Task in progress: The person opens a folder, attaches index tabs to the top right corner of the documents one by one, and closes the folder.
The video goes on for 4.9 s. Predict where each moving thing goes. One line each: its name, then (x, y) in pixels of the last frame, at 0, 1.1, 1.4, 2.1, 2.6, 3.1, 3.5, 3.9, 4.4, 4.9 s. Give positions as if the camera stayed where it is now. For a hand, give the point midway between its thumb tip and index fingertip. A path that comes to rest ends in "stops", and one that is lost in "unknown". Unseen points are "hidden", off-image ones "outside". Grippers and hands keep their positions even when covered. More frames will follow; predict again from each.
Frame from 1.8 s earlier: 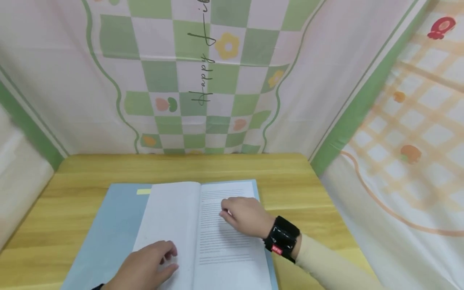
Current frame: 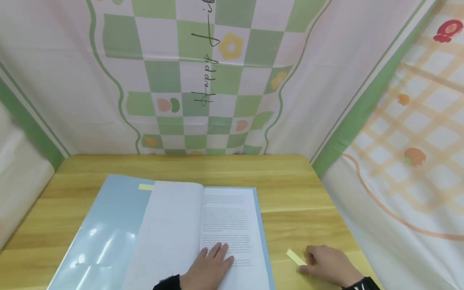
pad of yellow index tabs: (298, 259) (298, 260) (298, 260) (296, 258) (296, 253) (296, 248) (294, 244) (290, 241) (289, 232) (283, 231)
right hand: (314, 271) (312, 271) (311, 271) (309, 268) (308, 263) (308, 258) (303, 253) (299, 249) (297, 239) (291, 236)

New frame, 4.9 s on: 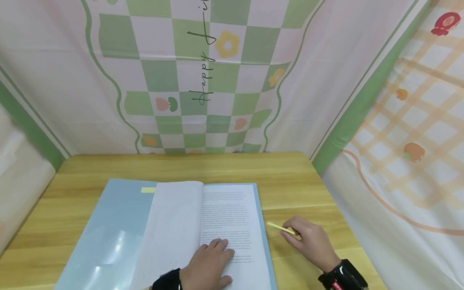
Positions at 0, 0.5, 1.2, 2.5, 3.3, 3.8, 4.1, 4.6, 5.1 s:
pad of yellow index tabs: (282, 229) (281, 228) (279, 227) (251, 243) (247, 239) (242, 238) (239, 237) (235, 237) (234, 238)
left hand: (242, 272) (243, 270) (245, 270) (245, 239) (245, 242) (242, 238) (237, 233) (232, 233) (231, 233)
right hand: (290, 233) (288, 232) (285, 229) (256, 247) (248, 245) (245, 242) stops

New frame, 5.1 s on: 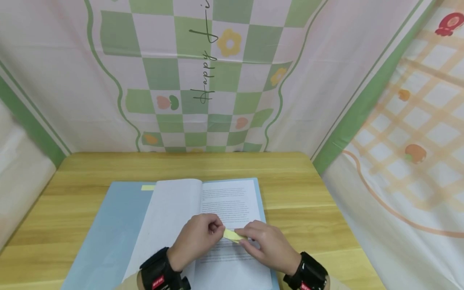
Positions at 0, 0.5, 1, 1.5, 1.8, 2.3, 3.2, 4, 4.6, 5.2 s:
pad of yellow index tabs: (233, 238) (233, 240) (231, 239) (230, 239) (230, 238) (232, 234) (230, 233) (230, 228) (227, 230) (222, 230)
left hand: (231, 233) (231, 232) (232, 232) (231, 231) (232, 231) (231, 229) (231, 228) (236, 230) (242, 230) (237, 236)

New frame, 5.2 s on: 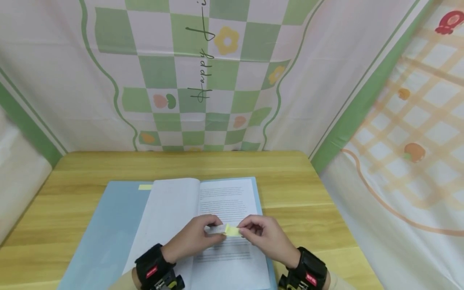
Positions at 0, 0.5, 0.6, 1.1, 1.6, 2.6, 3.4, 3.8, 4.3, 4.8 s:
pad of yellow index tabs: (219, 230) (219, 231) (221, 230) (226, 230) (225, 229) (234, 228) (286, 237) (306, 253) (308, 270) (304, 268)
single yellow index tab: (233, 230) (240, 229) (242, 228) (243, 229) (244, 229) (269, 219) (300, 204) (300, 202) (302, 199) (305, 200)
left hand: (234, 236) (233, 234) (232, 233) (230, 231) (227, 231) (239, 229) (292, 239) (311, 252) (314, 267) (308, 266)
right hand: (245, 232) (251, 228) (251, 228) (253, 229) (259, 228) (285, 221) (315, 207) (315, 204) (317, 202) (320, 202)

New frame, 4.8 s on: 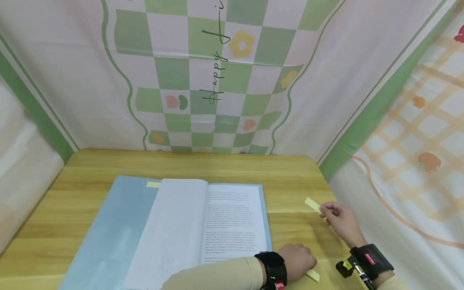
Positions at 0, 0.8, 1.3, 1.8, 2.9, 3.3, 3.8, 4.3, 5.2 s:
pad of yellow index tabs: (312, 275) (316, 277) (304, 269) stops
single yellow index tab: (313, 205) (311, 203) (305, 199) (282, 191) (260, 193) stops
left hand: (316, 273) (324, 277) (309, 231) (250, 204) (254, 215) (255, 215) (259, 209) (259, 210) (256, 215)
right hand: (330, 208) (327, 206) (319, 202) (296, 192) (273, 192) (271, 193) stops

